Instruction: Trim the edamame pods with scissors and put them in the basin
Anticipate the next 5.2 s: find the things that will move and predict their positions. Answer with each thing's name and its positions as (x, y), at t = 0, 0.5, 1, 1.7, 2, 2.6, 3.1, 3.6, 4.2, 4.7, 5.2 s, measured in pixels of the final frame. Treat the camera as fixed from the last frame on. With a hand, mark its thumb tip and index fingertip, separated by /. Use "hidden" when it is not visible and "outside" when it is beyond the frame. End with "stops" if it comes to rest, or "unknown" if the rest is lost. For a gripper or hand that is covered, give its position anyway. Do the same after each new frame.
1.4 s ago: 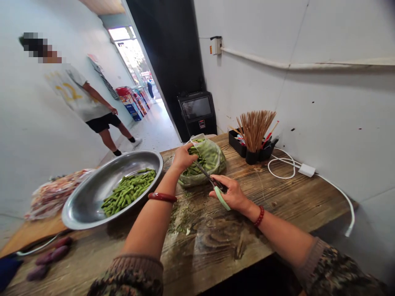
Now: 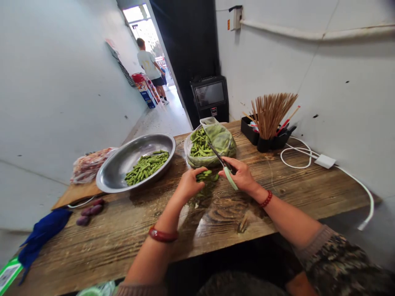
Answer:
green-handled scissors: (223, 165) (222, 167) (222, 165) (221, 165) (221, 166) (214, 179) (213, 183) (213, 184) (214, 179) (213, 180) (211, 182)
large handful of edamame pods: (203, 176) (198, 193) (207, 179) (197, 187) stops
few edamame pods: hidden hidden hidden hidden (207, 172) (192, 176) (194, 183) (193, 182) (187, 175) (188, 179) (190, 180)
left hand: (199, 184)/(206, 171) (192, 202)/(200, 186) (203, 179)/(204, 169) (222, 174)/(222, 176) (209, 176)/(209, 178) (195, 179)/(196, 178) (202, 183)/(203, 183) (200, 183)/(202, 185) (190, 177)/(190, 175) (189, 177)/(188, 178) (193, 180)/(192, 176)
right hand: (219, 173)/(220, 159) (217, 176)/(218, 161) (219, 173)/(219, 158) (218, 173)/(219, 159) (217, 175)/(217, 161) (214, 191)/(210, 175) (214, 199)/(207, 178) (214, 198)/(208, 179) (213, 191)/(210, 175) (213, 193)/(209, 176) (213, 195)/(208, 176)

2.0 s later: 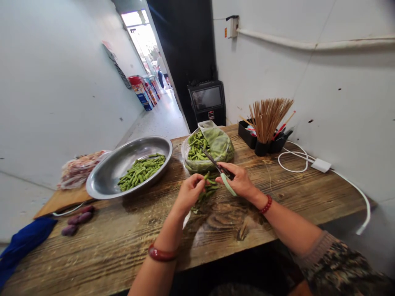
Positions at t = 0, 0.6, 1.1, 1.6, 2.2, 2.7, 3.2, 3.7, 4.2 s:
green-handled scissors: (220, 170) (213, 184) (212, 188) (211, 189) (213, 184) (211, 185) (209, 187) stops
few edamame pods: (206, 177) (190, 182) (192, 188) (190, 188) (185, 180) (186, 184) (188, 185) (190, 188) (191, 189)
left hand: (207, 181)/(207, 183) (193, 184)/(194, 183) (200, 188)/(201, 188) (198, 189)/(200, 190) (187, 183)/(188, 180) (187, 182)/(185, 183) (191, 185)/(190, 181) (198, 188)/(196, 185) (200, 189)/(199, 186)
right hand: (216, 180)/(216, 165) (212, 197)/(208, 180) (212, 205)/(205, 183) (213, 204)/(206, 185) (212, 196)/(208, 180) (211, 199)/(207, 181) (211, 201)/(206, 181) stops

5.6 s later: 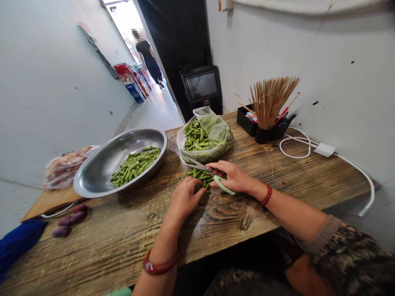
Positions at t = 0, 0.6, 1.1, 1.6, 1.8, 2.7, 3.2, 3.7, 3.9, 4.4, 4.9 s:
few edamame pods: (197, 188) (188, 177) (187, 181) (186, 182) (186, 182) (185, 180) (187, 182) (178, 185) (181, 184) (186, 180) (184, 175)
left hand: (202, 188)/(204, 187) (192, 177)/(194, 179) (196, 179)/(197, 179) (197, 180)/(198, 181) (197, 181)/(198, 179) (192, 179)/(190, 175) (197, 179)/(195, 179) (183, 176)/(184, 173) (186, 175)/(186, 176) (193, 178)/(194, 178) (187, 175)/(187, 174)
right hand: (211, 186)/(207, 167) (211, 191)/(205, 171) (212, 196)/(204, 174) (212, 194)/(204, 176) (212, 194)/(204, 176) (211, 195)/(204, 173) (211, 195)/(204, 174) (212, 185)/(207, 169) (212, 184)/(208, 167) (211, 185)/(207, 168) (211, 189)/(205, 169)

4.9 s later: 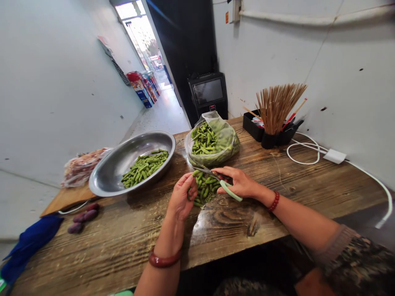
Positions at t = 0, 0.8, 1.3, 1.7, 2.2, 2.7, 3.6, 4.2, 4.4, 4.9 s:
few edamame pods: (193, 178) (193, 182) (194, 183) (194, 184) (193, 184) (186, 179) (196, 181) (197, 181) (196, 180) (185, 182)
left hand: (196, 177)/(195, 176) (203, 180)/(202, 179) (205, 181)/(205, 180) (205, 182)/(207, 180) (204, 183)/(206, 180) (194, 178)/(191, 179) (200, 179)/(198, 180) (201, 180)/(198, 180) (200, 179)/(198, 179) (186, 175)/(186, 177)

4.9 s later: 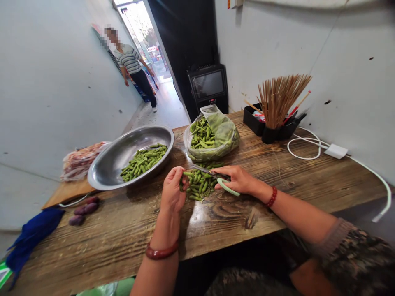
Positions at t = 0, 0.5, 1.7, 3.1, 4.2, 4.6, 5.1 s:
few edamame pods: (183, 177) (186, 176) (192, 178) (191, 177) (191, 178) (184, 175) (191, 176)
left hand: (184, 169)/(184, 172) (189, 170)/(189, 172) (199, 178)/(197, 177) (201, 175)/(203, 174) (202, 176)/(204, 174) (192, 172)/(190, 173) (195, 173)/(192, 174)

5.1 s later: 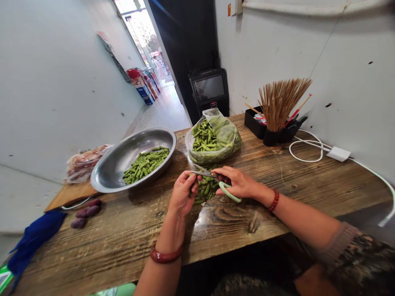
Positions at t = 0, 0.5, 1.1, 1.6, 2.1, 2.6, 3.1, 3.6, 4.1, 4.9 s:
few edamame pods: (193, 178) (198, 177) (181, 186) (193, 186) (192, 178) (189, 176) (187, 177) (192, 178) stops
left hand: (197, 175)/(194, 177) (202, 176)/(199, 179) (182, 171)/(182, 178) (199, 186)/(200, 185) (199, 180)/(198, 179) (197, 177)/(198, 172) (194, 174)/(195, 175) (200, 176)/(200, 175) (202, 176)/(203, 179) (199, 177)/(198, 177)

